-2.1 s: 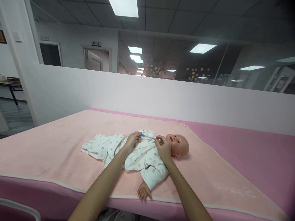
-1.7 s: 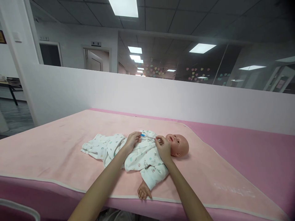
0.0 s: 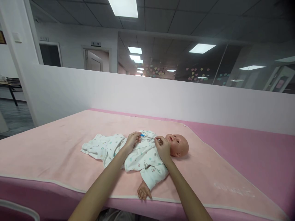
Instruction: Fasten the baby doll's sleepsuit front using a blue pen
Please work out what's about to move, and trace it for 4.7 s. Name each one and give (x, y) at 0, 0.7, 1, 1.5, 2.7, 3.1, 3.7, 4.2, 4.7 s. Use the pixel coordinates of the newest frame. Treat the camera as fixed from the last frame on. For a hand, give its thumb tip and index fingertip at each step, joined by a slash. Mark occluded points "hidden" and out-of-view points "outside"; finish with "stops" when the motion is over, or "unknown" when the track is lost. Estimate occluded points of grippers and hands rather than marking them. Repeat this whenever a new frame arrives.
clear pen with blue cap: (148, 138) (148, 137) (148, 138) (148, 137) (195, 178) (184, 173) (182, 168) stops
left hand: (141, 133)/(141, 134) (141, 133)/(141, 135) (141, 133)/(141, 135) (141, 133)/(141, 135) (143, 135)/(143, 136) (143, 135)/(143, 136) (144, 136)/(145, 137) (160, 142)/(163, 144) (158, 143)/(161, 143)
right hand: (156, 139)/(155, 139) (157, 139)/(155, 139) (156, 139)/(155, 139) (157, 139)/(155, 139) (206, 186)/(207, 184) (187, 179)/(185, 176) (160, 143)/(158, 143) (165, 150)/(161, 146) (164, 145)/(159, 142)

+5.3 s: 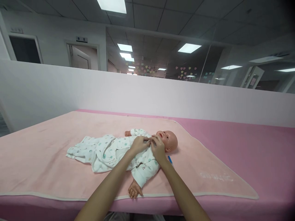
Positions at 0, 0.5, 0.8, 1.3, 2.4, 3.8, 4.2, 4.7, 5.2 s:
white patterned baby sleepsuit: (120, 153) (120, 153) (120, 153) (120, 153) (120, 153) (124, 157) stops
left hand: (150, 143)/(153, 140) (149, 141)/(152, 140) (149, 141)/(151, 140) (149, 141)/(152, 142) (150, 144)/(153, 141) (139, 145)/(142, 143) stops
right hand: (153, 141)/(149, 139) (154, 142)/(149, 139) (154, 142)/(149, 139) (154, 141)/(150, 138) (155, 142)/(150, 139) (144, 142)/(143, 143) unknown

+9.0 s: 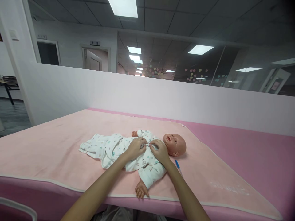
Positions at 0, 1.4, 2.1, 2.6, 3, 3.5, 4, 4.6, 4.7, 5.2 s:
left hand: (145, 145)/(148, 145) (147, 146)/(149, 145) (146, 147)/(149, 145) (147, 148)/(149, 146) (142, 152)/(146, 143) (137, 148)/(138, 147) (137, 143)/(138, 145) (137, 149)/(138, 147) stops
right hand: (151, 145)/(150, 145) (152, 145)/(150, 145) (151, 145)/(150, 145) (151, 145)/(149, 146) (145, 145)/(145, 145) (136, 142)/(140, 148) (142, 143)/(141, 145) stops

